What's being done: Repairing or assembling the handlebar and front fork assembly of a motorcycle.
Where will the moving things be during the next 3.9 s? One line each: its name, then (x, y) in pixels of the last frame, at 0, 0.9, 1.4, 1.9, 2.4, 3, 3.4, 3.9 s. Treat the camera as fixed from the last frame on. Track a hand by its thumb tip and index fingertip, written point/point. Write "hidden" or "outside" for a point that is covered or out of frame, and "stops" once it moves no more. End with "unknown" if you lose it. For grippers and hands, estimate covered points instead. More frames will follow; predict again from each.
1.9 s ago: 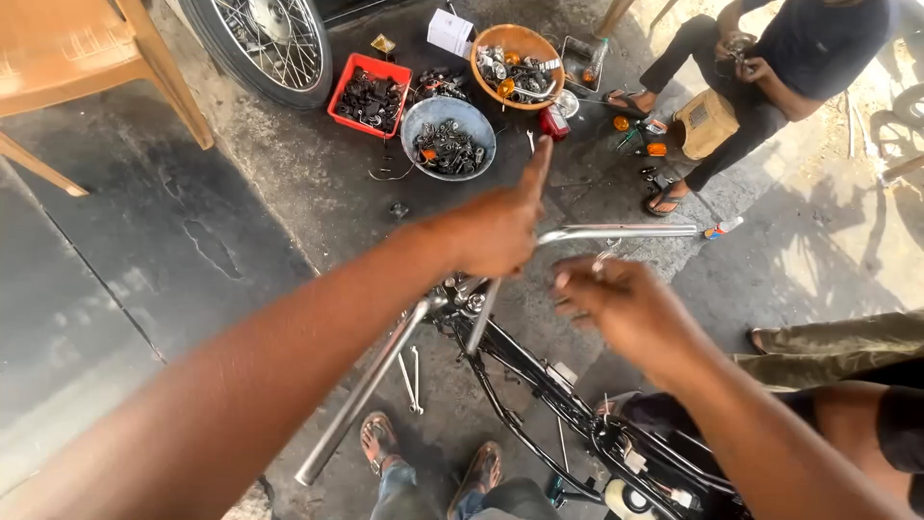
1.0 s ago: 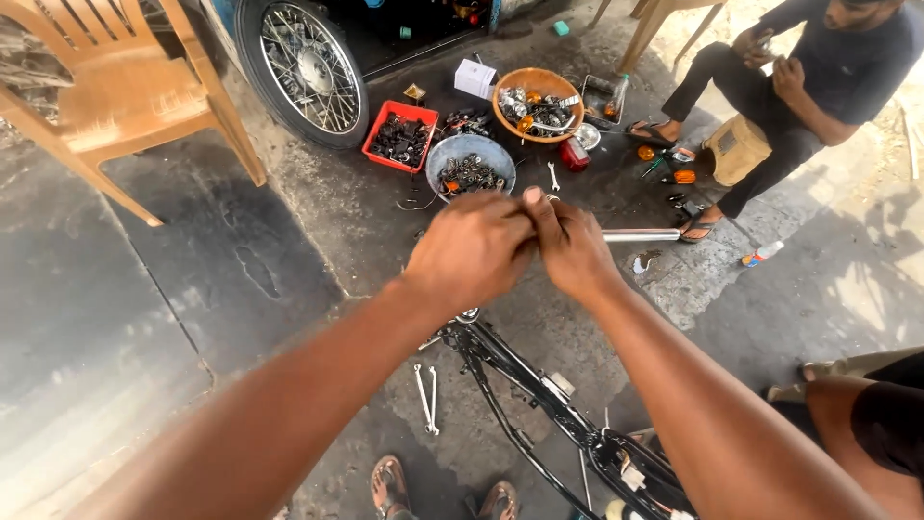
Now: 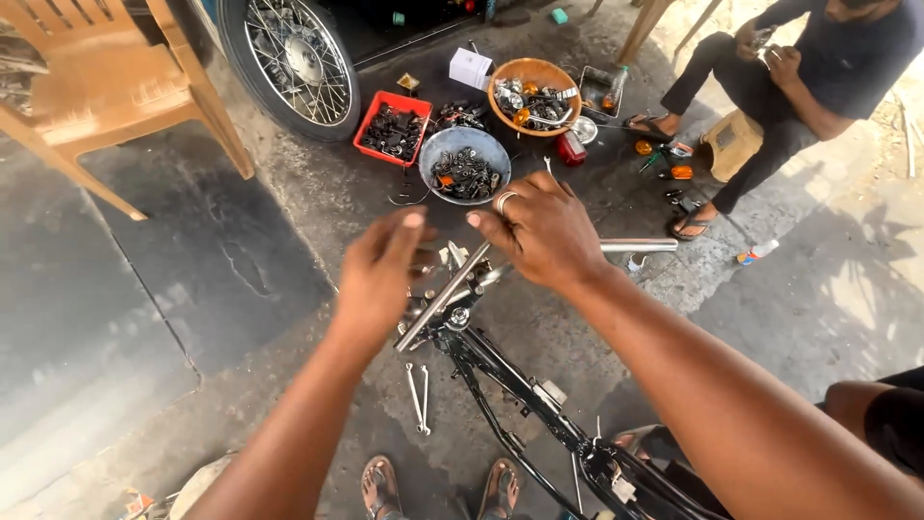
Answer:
steel T-handle socket wrench: (469, 267) (492, 270) (475, 271) (506, 284) (519, 252) (525, 254) (529, 278) (517, 256)
left hand: (409, 222)/(419, 215) (466, 290)/(444, 246) (548, 185)/(549, 188) (520, 185)/(534, 183) (511, 284)/(507, 258) (517, 288)/(523, 269) (517, 289)/(519, 278) (504, 287)/(503, 268)
right hand: (467, 221)/(495, 227) (464, 262)/(489, 224) (445, 347)/(428, 369) (513, 320)/(504, 254) (521, 260)/(526, 229) (506, 259)/(560, 276) (532, 301)/(563, 276) (505, 260)/(558, 281)

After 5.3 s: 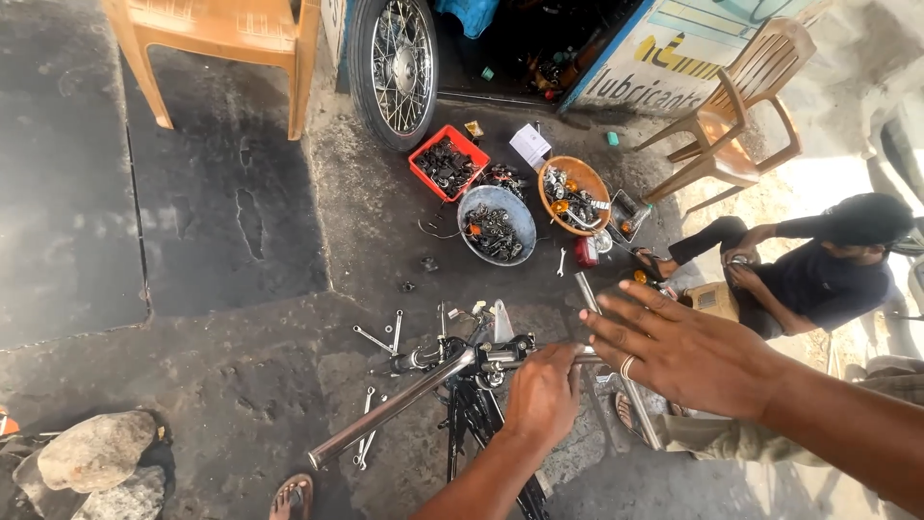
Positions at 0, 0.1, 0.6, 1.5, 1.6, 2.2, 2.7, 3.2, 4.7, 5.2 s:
steel T-handle socket wrench: (603, 355) (610, 364) (618, 355) (632, 340) (615, 334) (608, 367) (568, 333) (571, 353) (567, 353) (576, 356)
left hand: (579, 366)/(582, 349) (578, 364)/(581, 347) (584, 363)/(585, 350) (610, 405)/(580, 330) (620, 390)/(577, 314) (655, 373)/(660, 347) (581, 351)/(504, 305) (596, 340)/(596, 304) (606, 236)/(608, 231) (594, 304)/(557, 283)
right hand: (632, 360)/(596, 339) (628, 379)/(619, 341) (619, 403)/(613, 345) (601, 329)/(612, 372) (609, 320)/(606, 344) (694, 406)/(701, 388) (618, 332)/(629, 333) (582, 410)/(566, 443) (623, 366)/(607, 323) (595, 360)/(586, 317)

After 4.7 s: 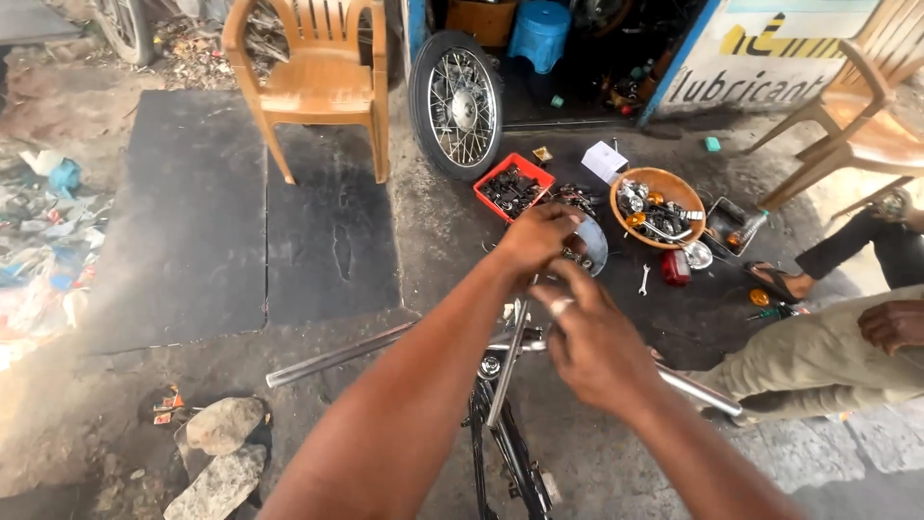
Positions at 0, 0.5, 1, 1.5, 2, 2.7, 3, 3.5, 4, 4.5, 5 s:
steel T-handle socket wrench: (518, 329) (511, 324) (492, 312) (509, 333) (507, 342) (521, 350) (516, 335) (494, 324) (533, 340) (518, 354) (535, 339)
left hand: (570, 221)/(580, 219) (505, 265)/(491, 254) (530, 215)/(532, 209) (491, 196)/(512, 202) (500, 309)/(454, 273) (568, 235)/(582, 226) (516, 248)/(510, 228) (547, 221)/(531, 194) (528, 212)/(534, 194) (509, 319)/(471, 276) (584, 261)/(587, 238)
right hand: (553, 334)/(537, 291) (526, 327)/(526, 289) (511, 357)/(506, 342) (509, 338)/(490, 315) (508, 345)/(515, 336) (535, 375)/(528, 324) (525, 356)/(529, 317) (505, 329)/(497, 332) (522, 357)/(520, 328) (509, 353)/(524, 355) (568, 335)/(563, 332)

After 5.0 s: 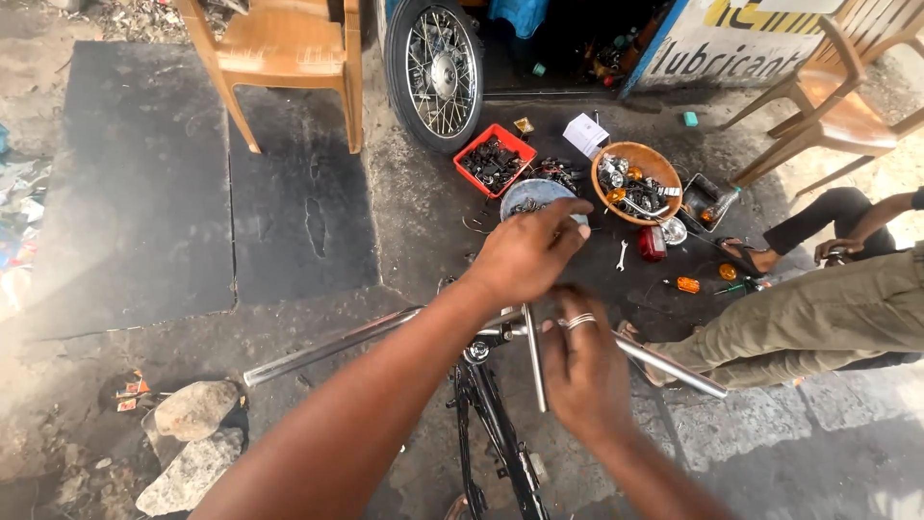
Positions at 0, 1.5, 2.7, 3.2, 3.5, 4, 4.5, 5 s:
steel T-handle socket wrench: (530, 321) (494, 314) (452, 323) (537, 310) (521, 304) (489, 294) (497, 305) (516, 302)
left hand: (582, 240)/(583, 213) (495, 327)/(489, 325) (416, 341)/(403, 313) (532, 347)/(527, 317) (512, 307)/(505, 305) (511, 320)/(513, 315) (505, 322)/(521, 313) (502, 322)/(499, 306)
right hand: (564, 316)/(558, 312) (491, 292)/(510, 242) (484, 363)/(483, 328) (510, 294)/(521, 284) (544, 293)/(500, 264) (485, 318)/(539, 307) (536, 299)/(468, 326) (520, 334)/(489, 305)

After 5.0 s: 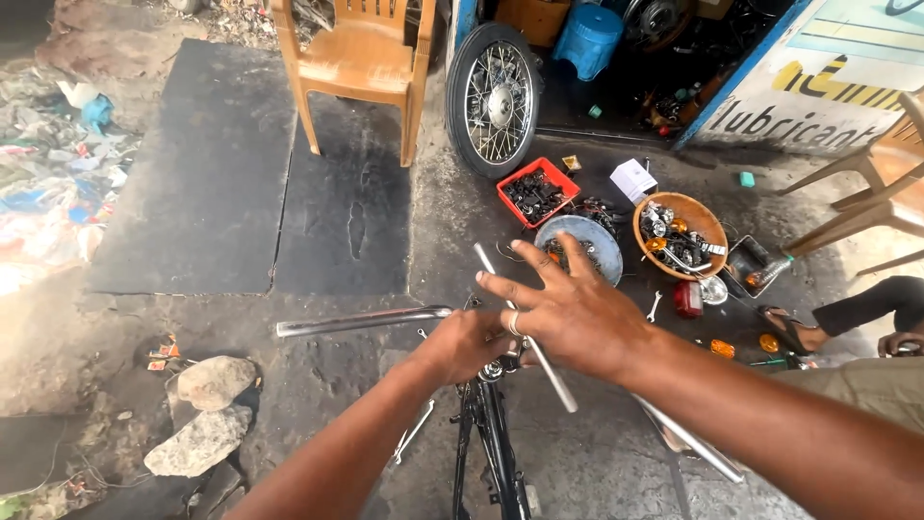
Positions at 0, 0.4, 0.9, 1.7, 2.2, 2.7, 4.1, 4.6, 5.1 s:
steel T-handle socket wrench: (524, 329) (510, 331) (501, 335) (554, 338) (530, 360) (524, 356) (541, 418) (531, 409) (525, 392)
left hand: (509, 347)/(508, 331) (499, 339)/(505, 337) (509, 343)/(503, 337) (521, 359)/(549, 324) (532, 368)/(538, 356) (505, 373)/(524, 360) (486, 449)/(506, 379) (487, 449)/(509, 375) (487, 426)/(503, 372)
right hand: (521, 361)/(496, 327) (508, 345)/(522, 325) (513, 340)/(525, 309) (555, 300)/(567, 339) (520, 366)/(545, 337) (514, 355)/(543, 364) (531, 414)/(548, 434) (508, 398)/(511, 447) (595, 460)/(513, 385)

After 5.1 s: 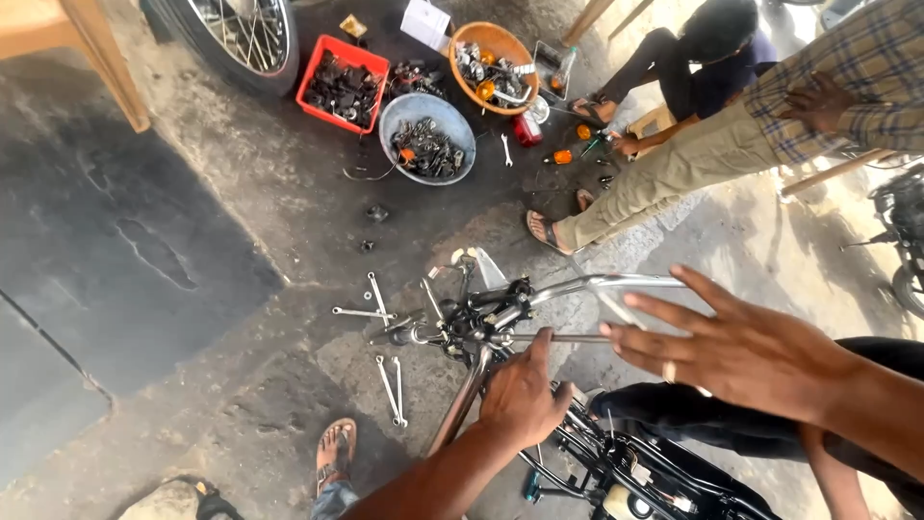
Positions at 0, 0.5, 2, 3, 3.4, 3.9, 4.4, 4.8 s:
steel T-handle socket wrench: (595, 339) (599, 343) (639, 353) (642, 350) (643, 357) (615, 323) (638, 347) (596, 365)
left hand: (567, 385)/(539, 327) (577, 387)/(547, 326) (587, 391)/(560, 329) (583, 362)/(563, 330) (574, 352)/(559, 341) (691, 401)/(611, 312) (628, 364)/(606, 332) (606, 346)/(587, 347)
right hand: (711, 365)/(606, 350) (650, 356)/(626, 364) (702, 390)/(653, 345) (644, 319)/(655, 287) (684, 333)/(640, 287) (647, 312)/(629, 272) (683, 325)/(686, 276) (643, 404)/(619, 379)

